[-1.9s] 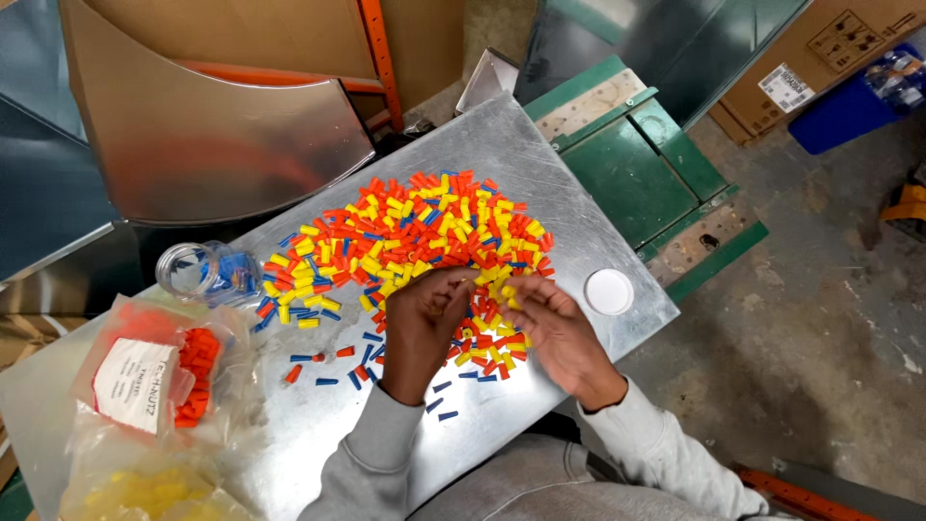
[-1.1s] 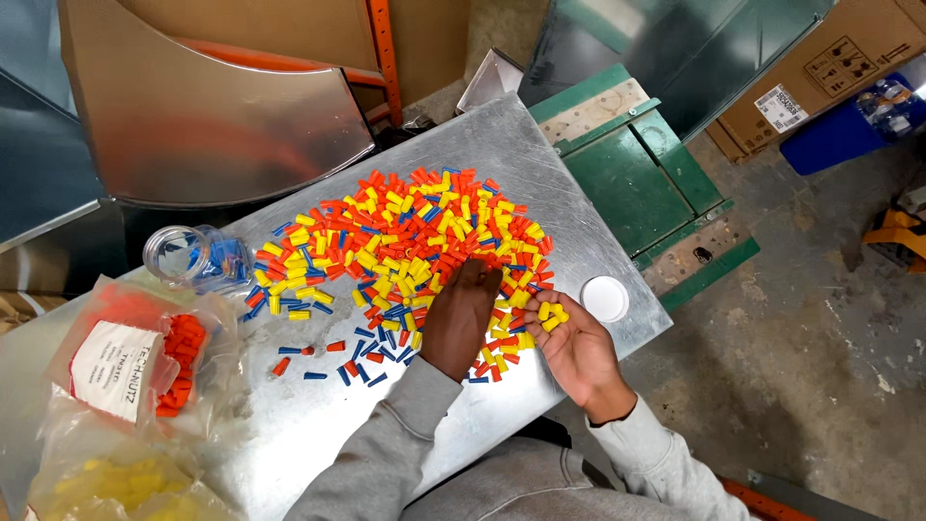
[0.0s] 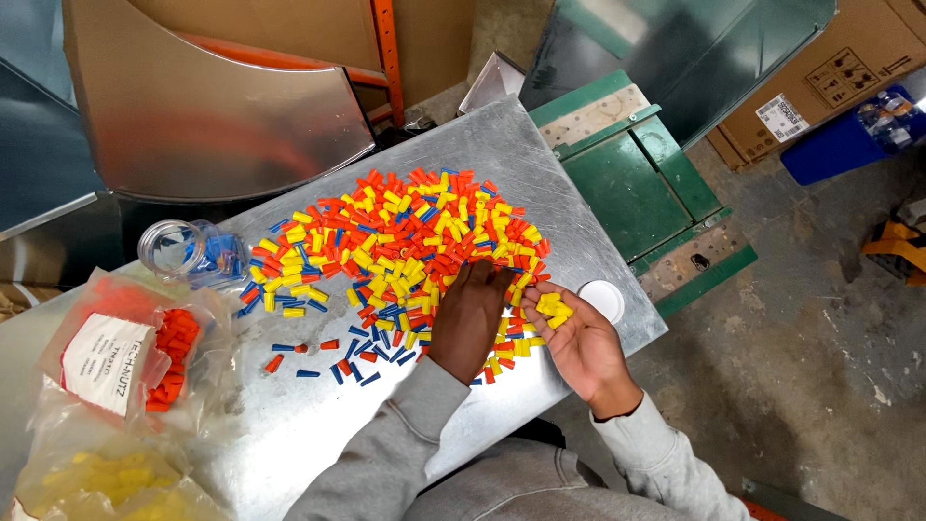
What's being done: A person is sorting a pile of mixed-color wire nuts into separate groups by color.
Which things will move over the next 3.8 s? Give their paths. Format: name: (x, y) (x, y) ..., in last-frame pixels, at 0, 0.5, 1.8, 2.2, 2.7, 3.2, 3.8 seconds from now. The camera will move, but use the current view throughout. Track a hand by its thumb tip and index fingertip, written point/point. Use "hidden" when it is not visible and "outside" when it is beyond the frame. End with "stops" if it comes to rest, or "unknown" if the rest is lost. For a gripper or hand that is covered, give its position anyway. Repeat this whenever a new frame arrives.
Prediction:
handful of yellow wire nuts: (554, 310) (538, 310) (514, 350) (341, 465) outside outside outside
left hand: (503, 295)/(509, 275) (514, 295)/(517, 279) (485, 367)/(503, 339) outside outside (310, 518)/(317, 494) (347, 402)/(352, 380)
right hand: (566, 293)/(543, 282) (555, 292)/(529, 281) (524, 327)/(501, 318) (318, 449)/(296, 478) outside (375, 455)/(357, 452) (437, 441)/(436, 397)

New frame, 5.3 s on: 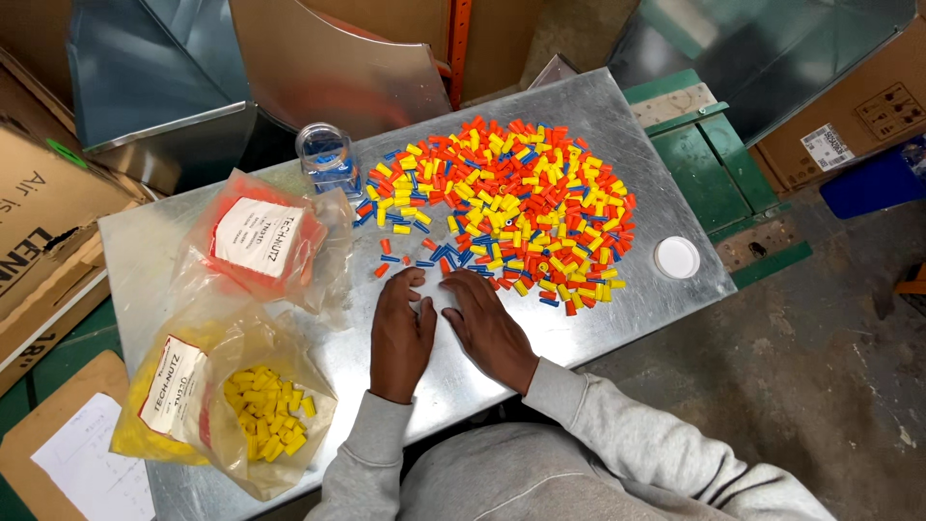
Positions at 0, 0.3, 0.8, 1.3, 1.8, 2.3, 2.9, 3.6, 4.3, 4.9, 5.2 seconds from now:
small handful of blue wire nuts: hidden hidden hidden hidden (541, 294) (552, 302) (511, 313) (464, 205) (308, 137) (323, 158) (323, 158)
left hand: (424, 301)/(422, 274) (419, 302)/(417, 280) (422, 307)/(426, 292) (454, 322)/(456, 301) (507, 325)/(509, 330) (489, 317)/(491, 317) (514, 299)/(512, 289) (426, 280)/(433, 272) (412, 315)/(421, 309) (367, 268)/(368, 245) (374, 262)/(369, 243)
right hand: (449, 310)/(443, 284) (443, 316)/(446, 296) (440, 322)/(458, 326) (506, 233)/(505, 281) (541, 247)/(535, 265) (565, 251)/(544, 268) (524, 270)/(506, 285) (471, 173)/(458, 178) (293, 59)/(266, 100) (397, 237)/(381, 227) (402, 260)/(390, 257)

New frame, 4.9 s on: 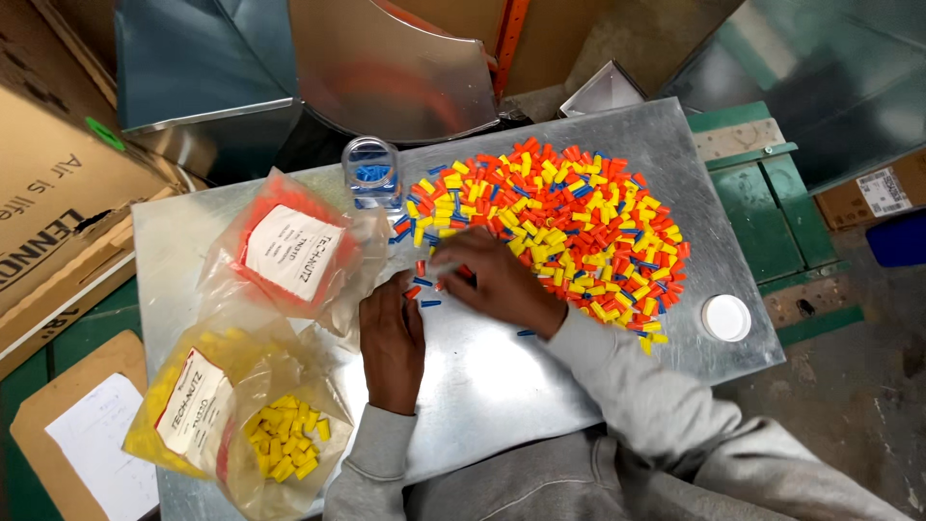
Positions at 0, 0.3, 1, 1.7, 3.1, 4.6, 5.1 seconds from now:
small handful of orange wire nuts: hidden hidden (531, 306) (547, 316) hidden hidden hidden
large handful of blue wire nuts: hidden hidden (503, 292) (503, 292) (503, 292) (503, 292) (497, 312)
left hand: (407, 298)/(411, 274) (414, 291)/(412, 271) (435, 261)/(438, 247) (476, 274)/(482, 270) (420, 354)/(430, 358) (509, 327)/(497, 288) (478, 317)/(465, 286)
right hand: (444, 272)/(428, 258) (443, 292)/(431, 286) (544, 278)/(513, 274) (561, 291)/(526, 287) (373, 206)/(316, 218) (520, 366)/(517, 327) (522, 319)/(512, 291)

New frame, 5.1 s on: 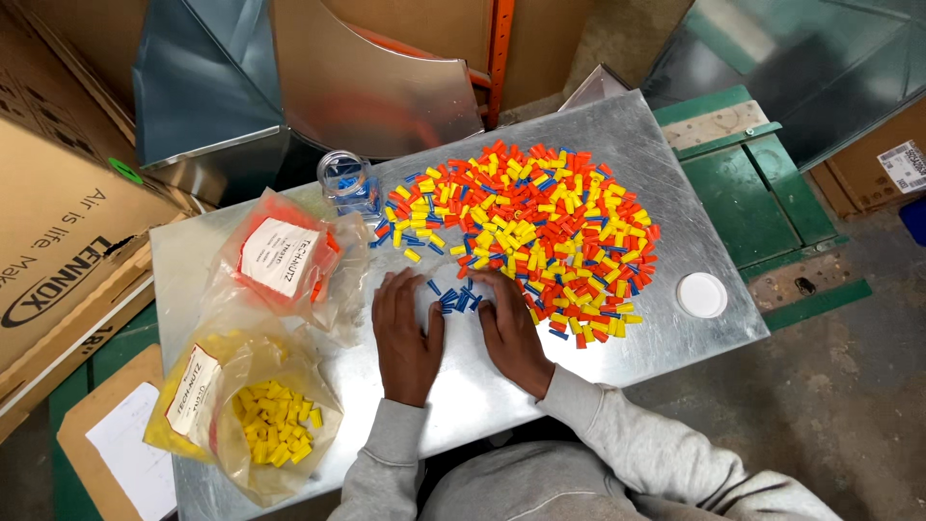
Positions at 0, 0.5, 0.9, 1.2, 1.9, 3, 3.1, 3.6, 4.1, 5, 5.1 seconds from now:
large handful of blue wire nuts: (457, 298) (444, 301) (431, 315) hidden hidden (354, 131) (349, 131) (349, 127) (345, 121) (342, 187) (342, 187)
left hand: (441, 305)/(427, 276) (418, 316)/(414, 284) (380, 325)/(372, 305) (375, 326)/(372, 306) (373, 335)/(383, 325) (413, 343)/(424, 337) (412, 341)/(422, 335) (413, 343)/(423, 337) (414, 344)/(424, 337) (439, 341)/(437, 327) (460, 342)/(451, 318)
right hand: (485, 305)/(473, 279) (460, 300)/(443, 280) (415, 337)/(408, 306) (414, 318)/(427, 313) (422, 320)/(443, 330) (331, 60)/(343, 114) (319, 57)/(338, 111) (316, 62)/(332, 113) (309, 64)/(324, 117) (317, 72)/(308, 119) (335, 83)/(328, 124)

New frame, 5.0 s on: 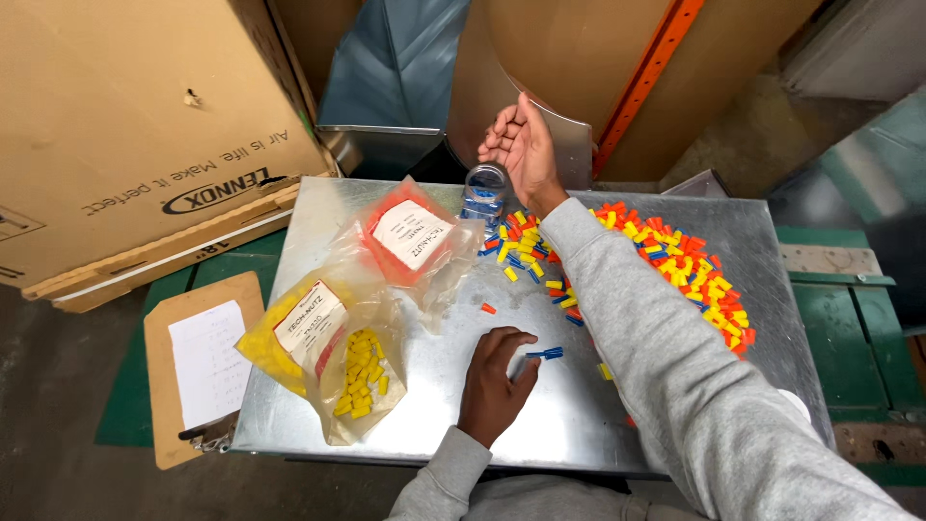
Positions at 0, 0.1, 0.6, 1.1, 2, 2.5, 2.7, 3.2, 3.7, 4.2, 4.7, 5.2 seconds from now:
few blue wire nuts: (546, 353) (546, 353) hidden hidden (479, 164) hidden hidden hidden hidden hidden hidden hidden
handful of orange wire nuts: hidden hidden hidden hidden hidden hidden hidden hidden (620, 357) (602, 365) (633, 367) (633, 377)
left hand: (530, 356)/(533, 343) (546, 365)/(546, 340) (546, 361)/(558, 357) (525, 353)/(555, 346) (481, 181)/(490, 159) (553, 301)/(571, 279) (551, 304)/(563, 294) (549, 308)/(563, 297) (572, 326)/(585, 313) (553, 326)/(570, 314) (579, 315)/(590, 303) (585, 318)/(603, 300)
right hand: (524, 97)/(497, 130) (535, 110)/(513, 139) (604, 285)/(588, 306) (580, 339)/(572, 340) (599, 326)/(595, 323) (596, 337)/(597, 317) (581, 336)/(586, 308) (590, 321)/(582, 314) (639, 346)/(615, 332) (615, 355)/(584, 345) (663, 356)/(629, 340) (653, 364)/(630, 359)

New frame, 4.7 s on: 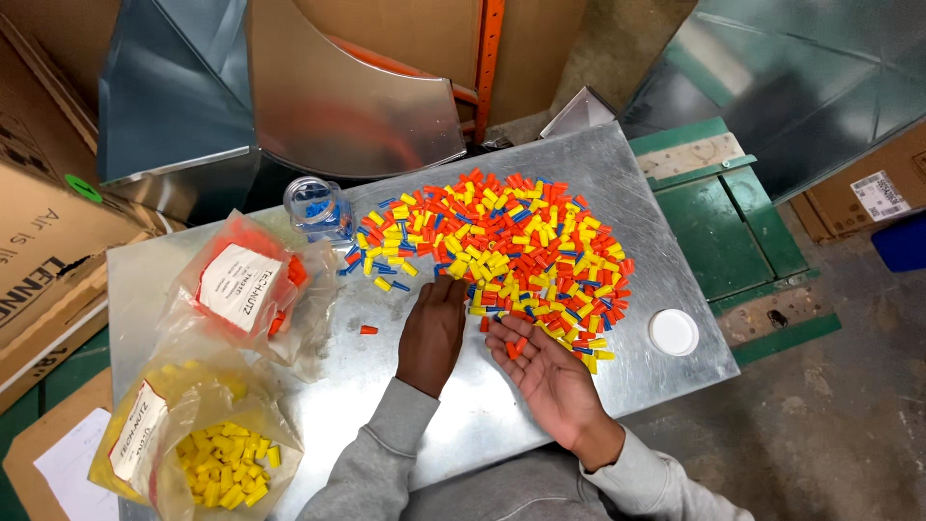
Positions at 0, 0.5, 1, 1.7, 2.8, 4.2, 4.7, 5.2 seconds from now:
handful of orange wire nuts: (515, 347) (519, 356) (540, 357) (565, 362) (548, 360) (509, 353) (508, 344) (561, 338)
left hand: (458, 304)/(465, 288) (463, 306)/(474, 283) (523, 382)/(520, 353) (507, 301)/(505, 275) (477, 314)/(498, 294) (442, 311)/(454, 301) (507, 339)/(521, 320) (496, 366)/(504, 344)
right hand: (538, 328)/(507, 318) (533, 336)/(513, 337) (551, 334)/(520, 330) (573, 341)/(554, 340) (554, 341)/(540, 340) (516, 333)/(485, 321) (527, 321)/(498, 316) (573, 321)/(541, 313)

